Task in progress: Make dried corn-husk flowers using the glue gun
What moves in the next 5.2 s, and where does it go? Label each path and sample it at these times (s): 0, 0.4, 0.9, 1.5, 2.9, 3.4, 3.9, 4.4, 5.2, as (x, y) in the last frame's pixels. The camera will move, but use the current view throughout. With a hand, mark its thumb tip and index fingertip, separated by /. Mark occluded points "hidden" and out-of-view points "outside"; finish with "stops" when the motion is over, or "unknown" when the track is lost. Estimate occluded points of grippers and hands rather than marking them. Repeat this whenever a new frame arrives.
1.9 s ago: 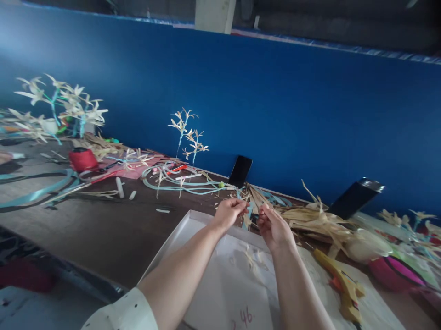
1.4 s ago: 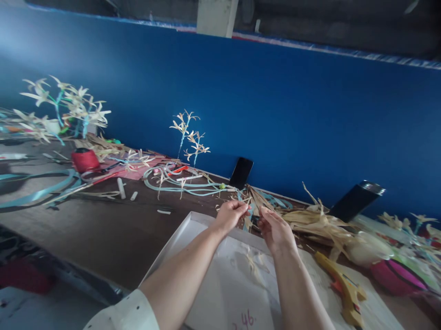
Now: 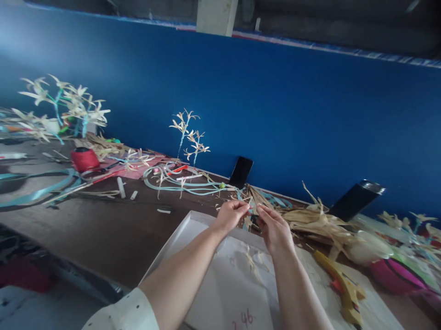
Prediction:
left hand: (251, 205)/(252, 207) (249, 205)/(250, 205) (245, 207)/(248, 208) (240, 199)/(243, 202) (241, 206)/(243, 205) (241, 200)/(242, 201) (254, 207)/(250, 210) (257, 208)/(253, 211) (249, 202)/(247, 208)
right hand: (258, 208)/(260, 206) (252, 210)/(251, 206) (248, 213)/(245, 207) (253, 211)/(251, 204) (245, 213)/(241, 205) (257, 209)/(256, 204) (256, 207)/(255, 211) (266, 205)/(264, 210) (269, 205)/(272, 216)

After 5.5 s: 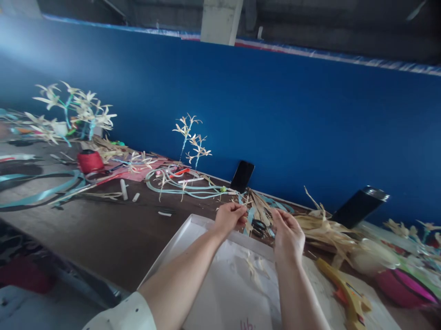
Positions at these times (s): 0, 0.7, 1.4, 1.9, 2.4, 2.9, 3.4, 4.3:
left hand: (247, 206)/(246, 212) (258, 217)/(255, 223) (261, 222)/(257, 228) (253, 223)/(252, 229) (256, 216)/(256, 210) (258, 215)/(256, 216) (250, 214)/(251, 215) (251, 212)/(254, 214)
right hand: (275, 209)/(276, 210) (263, 212)/(260, 204) (260, 212)/(259, 215) (257, 212)/(260, 215) (277, 210)/(277, 215) (266, 211)/(266, 212) (264, 212)/(264, 208) (264, 211)/(263, 207)

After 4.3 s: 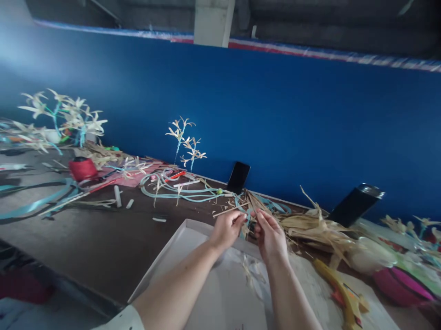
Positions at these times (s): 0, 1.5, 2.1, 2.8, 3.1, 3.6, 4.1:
small pale corn-husk petal: hidden hidden hidden hidden hidden (264, 264) (260, 228)
left hand: (245, 215)/(249, 216) (254, 223)/(254, 223) (246, 217)/(245, 221) (242, 218)/(244, 221) (243, 220)/(245, 222) (243, 220)/(245, 223) (240, 214)/(242, 216)
right hand: (258, 213)/(257, 209) (253, 216)/(253, 219) (256, 212)/(256, 207) (266, 224)/(269, 228) (265, 266)/(265, 271) (264, 265)/(265, 271) (259, 231)/(261, 231)

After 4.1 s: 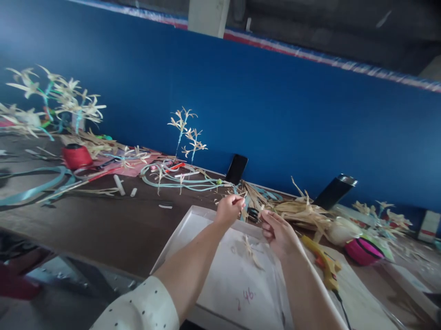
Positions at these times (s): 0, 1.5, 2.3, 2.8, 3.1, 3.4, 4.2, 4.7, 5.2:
small pale corn-husk petal: (263, 210) (256, 197) (253, 196) (257, 195) (259, 195) (258, 194) (257, 195) stops
left hand: (244, 200)/(245, 202) (253, 206)/(250, 207) stops
right hand: (263, 212)/(263, 213) (259, 197)/(255, 197) (253, 198)/(251, 200) (256, 198)/(259, 197) (258, 198)/(257, 196) (257, 198)/(257, 198) stops

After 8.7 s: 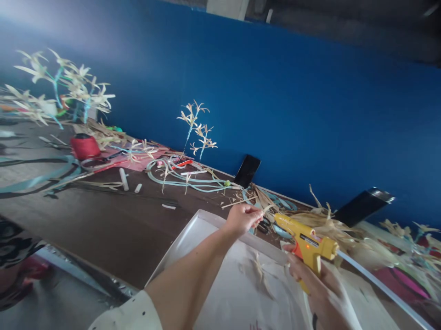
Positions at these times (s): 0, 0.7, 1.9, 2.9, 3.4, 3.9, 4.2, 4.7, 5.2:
yellow hot glue gun: (309, 241) (305, 241) (303, 241) (356, 284) (351, 285) (353, 287) stops
thin stem wrapped in light blue ribbon: (257, 212) (257, 213) (257, 213) (259, 213) (260, 215) (260, 215) (259, 211) (254, 201) (258, 207)
small pale corn-husk petal: (267, 208) (267, 209) (267, 209) (270, 209) (272, 210) (273, 211) (269, 210) (260, 195) (266, 202)
left hand: (265, 211)/(263, 216) (266, 212)/(264, 217) (265, 211)/(264, 216) (268, 214)/(265, 218) (270, 216)/(266, 218) (271, 217)/(267, 219) (267, 214)/(265, 218) (256, 200)/(254, 204) (264, 207)/(260, 210)
right hand: (291, 252)/(287, 245) (287, 250)/(285, 247) (286, 247)/(286, 254) (341, 280)/(342, 287) (344, 277)/(345, 281) unknown

